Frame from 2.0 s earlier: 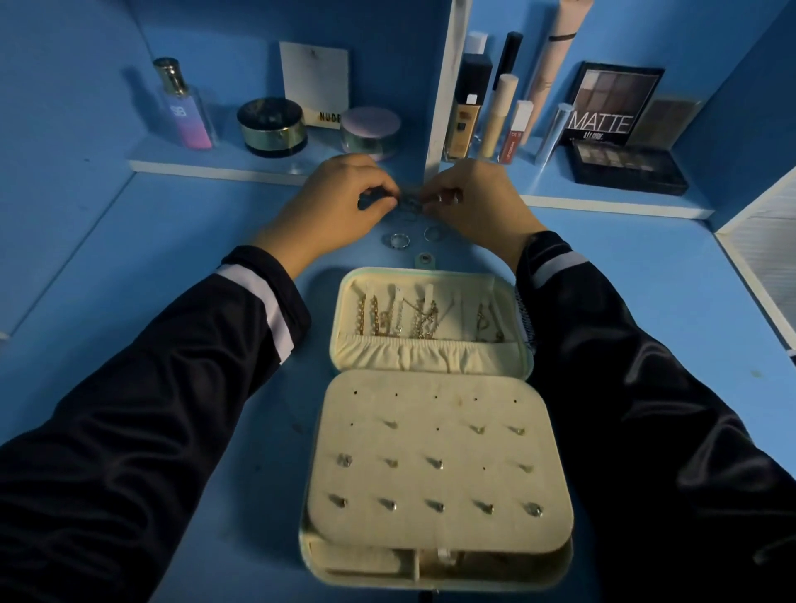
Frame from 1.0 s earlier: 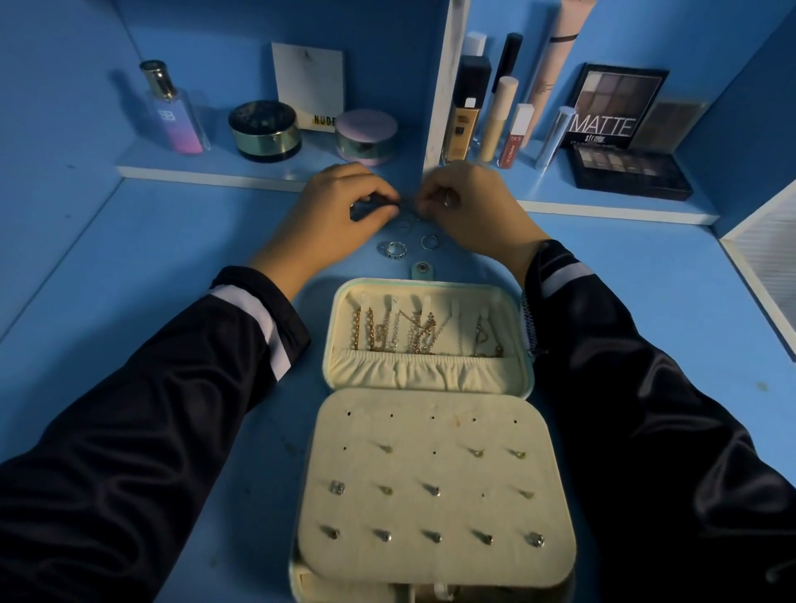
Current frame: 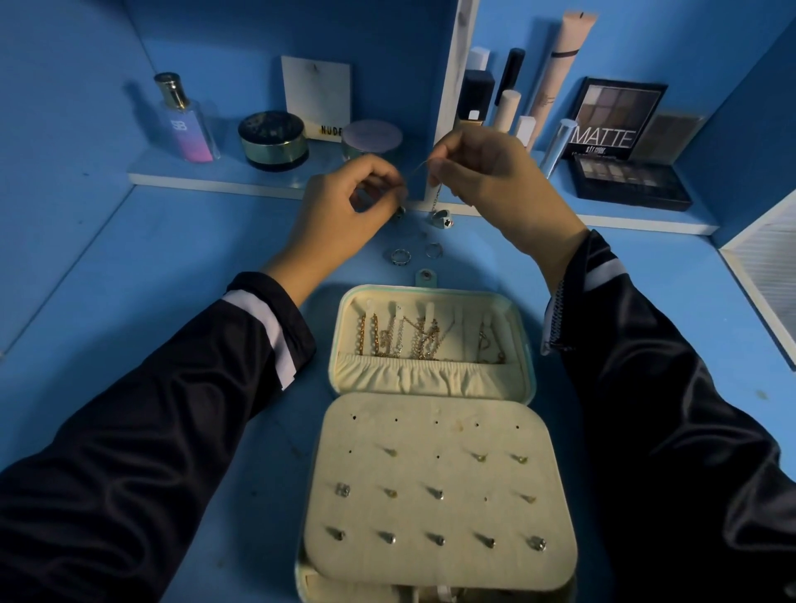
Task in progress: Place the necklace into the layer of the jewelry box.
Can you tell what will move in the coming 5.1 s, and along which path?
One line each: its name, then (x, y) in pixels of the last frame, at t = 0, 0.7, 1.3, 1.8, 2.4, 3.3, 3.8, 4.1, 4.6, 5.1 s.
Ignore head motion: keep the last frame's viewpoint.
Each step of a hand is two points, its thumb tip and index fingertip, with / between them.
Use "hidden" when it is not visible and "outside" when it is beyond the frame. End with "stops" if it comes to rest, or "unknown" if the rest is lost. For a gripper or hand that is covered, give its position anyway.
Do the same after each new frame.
thin silver chain necklace: (422, 196) (426, 194) (447, 249) (474, 328) (462, 339) (464, 323) (462, 330) stops
left hand: (402, 192)/(396, 189) (390, 189)/(388, 188) (398, 225)/(401, 219) (437, 316)/(438, 310) (427, 312)/(432, 313) (428, 290)/(430, 289) (428, 300)/(433, 297) (427, 308)/(429, 306) (439, 320)/(446, 318) (438, 333)/(457, 318)
right hand: (437, 164)/(435, 169) (464, 150)/(464, 155) (505, 198)/(501, 204) (513, 297)/(508, 292) (490, 308)/(488, 314) (514, 299)/(503, 301) (502, 309)/(492, 310) (496, 316)/(489, 314) (480, 317)/(478, 316) (478, 328)/(468, 317)

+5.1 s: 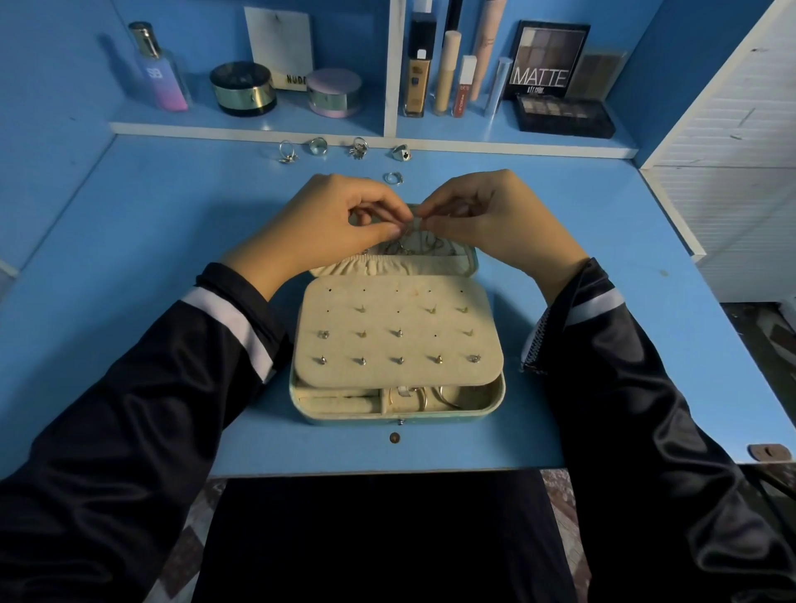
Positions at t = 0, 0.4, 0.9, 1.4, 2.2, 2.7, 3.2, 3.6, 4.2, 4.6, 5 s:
thin silver chain necklace: (417, 231) (412, 239) (414, 240) (413, 239) (412, 239) (403, 241) stops
left hand: (397, 232)/(412, 217) (391, 230)/(394, 225) (400, 243)/(401, 241) (400, 238)/(401, 238) (400, 241)/(401, 243) (393, 244)/(392, 248) (382, 243)/(387, 247) (378, 243)/(386, 242) (352, 222)/(365, 214) (325, 232)/(339, 210) (321, 266)/(337, 233)
right hand: (430, 226)/(421, 217) (432, 239)/(428, 234) (435, 243)/(429, 246) (438, 242)/(427, 246) (440, 244)/(426, 250) (425, 246)/(409, 248) (443, 242)/(428, 247) (440, 246)/(425, 251) (447, 231)/(438, 217) (453, 239)/(453, 217) (476, 280)/(468, 247)

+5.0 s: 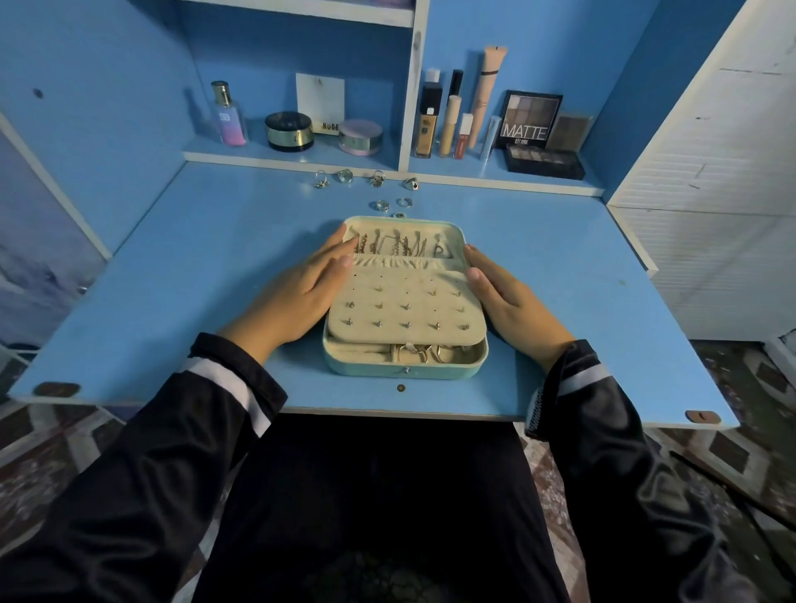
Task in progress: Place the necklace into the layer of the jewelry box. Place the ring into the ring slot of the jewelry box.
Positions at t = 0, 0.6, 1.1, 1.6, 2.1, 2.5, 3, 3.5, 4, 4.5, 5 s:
cream earring panel of the jewelry box: (407, 306) (406, 308) (405, 307) (410, 300) (413, 270) (410, 244) (406, 225) (404, 233) (402, 246) stops
left hand: (349, 256)/(361, 236) (346, 312)/(347, 258) (345, 328)/(349, 259) (338, 318)/(358, 263) (332, 274)/(356, 223) (334, 232)/(345, 184) (340, 206)/(352, 165) (345, 207)/(360, 186) (348, 222)/(363, 209) (348, 221)/(367, 205) (352, 209)/(369, 199)
right hand: (468, 274)/(462, 252) (469, 335)/(474, 273) (466, 340)/(472, 274) (479, 321)/(475, 266) (486, 273)/(478, 225) (492, 238)/(484, 191) (479, 212)/(476, 175) (459, 215)/(449, 194) (451, 231)/(442, 214) (452, 233)/(442, 219) (456, 211)/(445, 206)

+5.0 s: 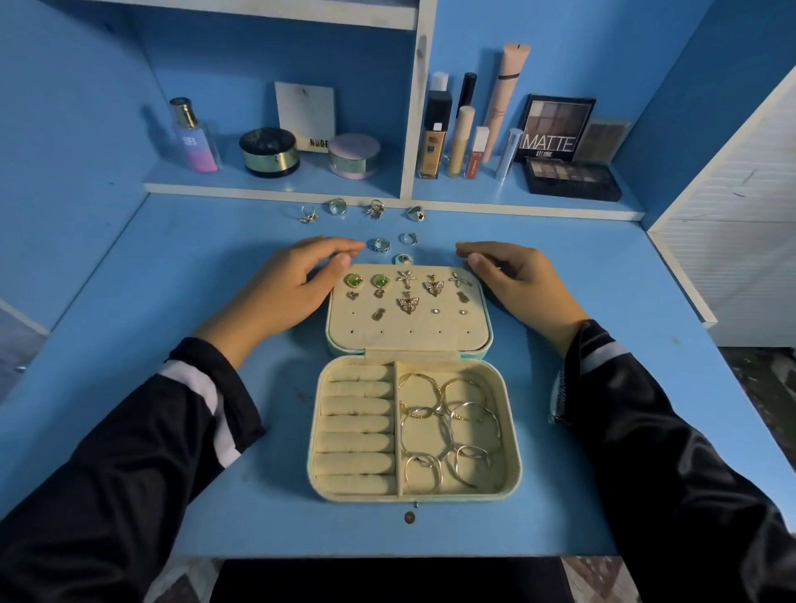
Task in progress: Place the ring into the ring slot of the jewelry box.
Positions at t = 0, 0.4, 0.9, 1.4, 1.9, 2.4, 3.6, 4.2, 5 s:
patterned silver band ring: (378, 245) (378, 245) (380, 245) (375, 241) (375, 240) (375, 239) (363, 234) (349, 356) (345, 381)
wide playing-card ring: (415, 214) (415, 214) (419, 212) (426, 219) (426, 221) (427, 220) (454, 221) (440, 295) (440, 321)
left hand: (345, 259)/(365, 245) (375, 239)/(383, 231) (385, 250)/(389, 240) (374, 232)/(380, 225) (371, 233)/(379, 225) (371, 235)/(378, 226) (355, 234)/(359, 225) (340, 358)/(346, 343) (342, 378)/(350, 366)
right hand: (472, 256)/(458, 248) (440, 224)/(432, 209) (433, 225)/(421, 214) (432, 223)/(428, 211) (434, 222)/(427, 210) (433, 222)/(427, 210) (454, 232)/(459, 215) (445, 306)/(448, 287) (441, 331)/(443, 307)

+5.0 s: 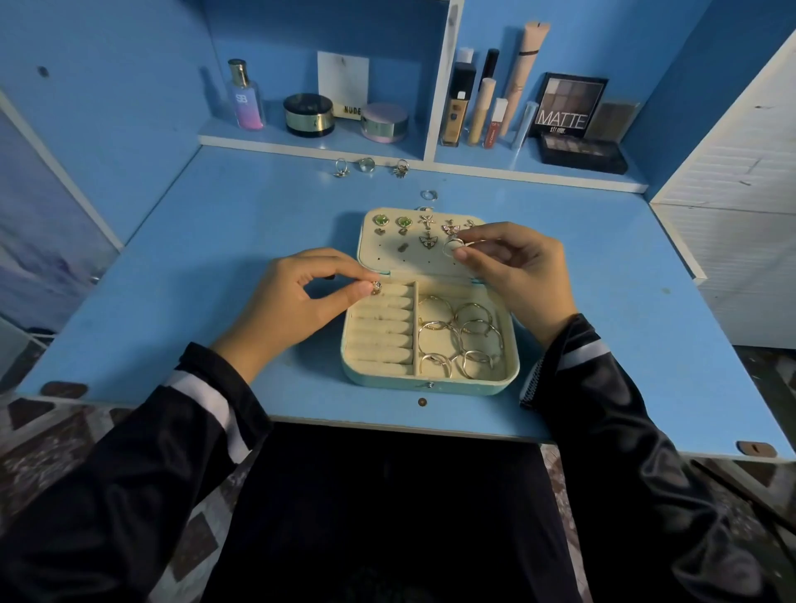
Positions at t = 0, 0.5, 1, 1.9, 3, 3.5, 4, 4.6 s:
wide playing-card ring: (456, 245) (452, 248) (449, 248) (435, 259) (393, 300) stops
left hand: (371, 287)/(379, 276) (365, 285)/(375, 274) (369, 290)/(379, 281) (367, 289)/(373, 278) (356, 271)/(368, 245) (359, 274)/(369, 247) (358, 274)/(368, 247) (360, 268)/(372, 243)
right hand: (457, 255)/(460, 235) (454, 257)/(456, 237) (451, 259)/(455, 236) (439, 269)/(438, 250) (404, 304)/(400, 293) (401, 305)/(391, 295) (404, 302)/(395, 292) (419, 294)/(403, 275)

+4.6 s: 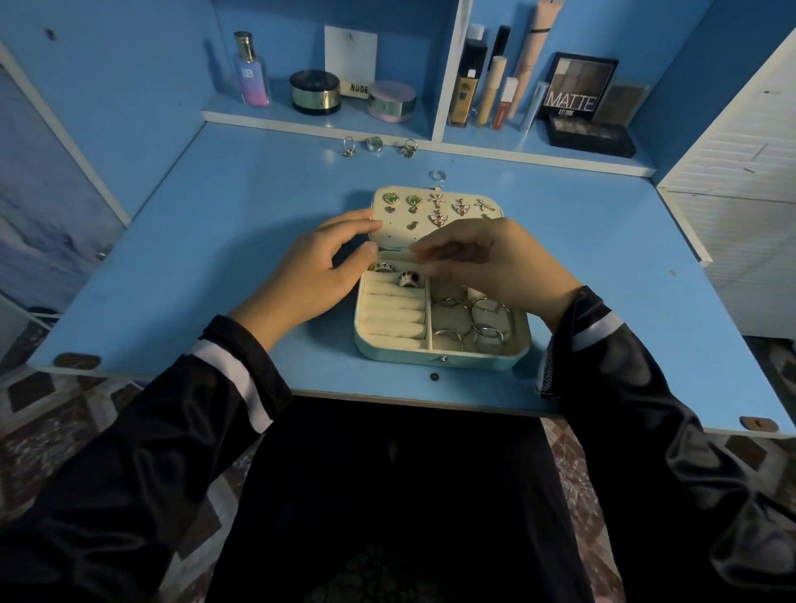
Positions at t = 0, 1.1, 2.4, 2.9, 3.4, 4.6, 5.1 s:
thin ring with small flower ornament: (348, 148) (351, 143) (358, 148) (360, 148) (365, 151) (365, 160) (365, 171)
thin plain silver ring: (438, 175) (440, 171) (445, 173) (446, 172) (451, 169) (453, 165) (467, 162)
left hand: (371, 245)/(383, 221) (347, 145)/(351, 134) (346, 149)/(350, 142) (357, 152)/(355, 150) (361, 154)/(360, 148) (366, 161)/(358, 154) (370, 170)/(362, 165)
right hand: (431, 271)/(416, 251) (445, 176)/(438, 167) (456, 175)/(449, 168) (454, 177)/(448, 174) (461, 168)/(455, 168) (457, 170)/(455, 167) (471, 166)/(472, 164)

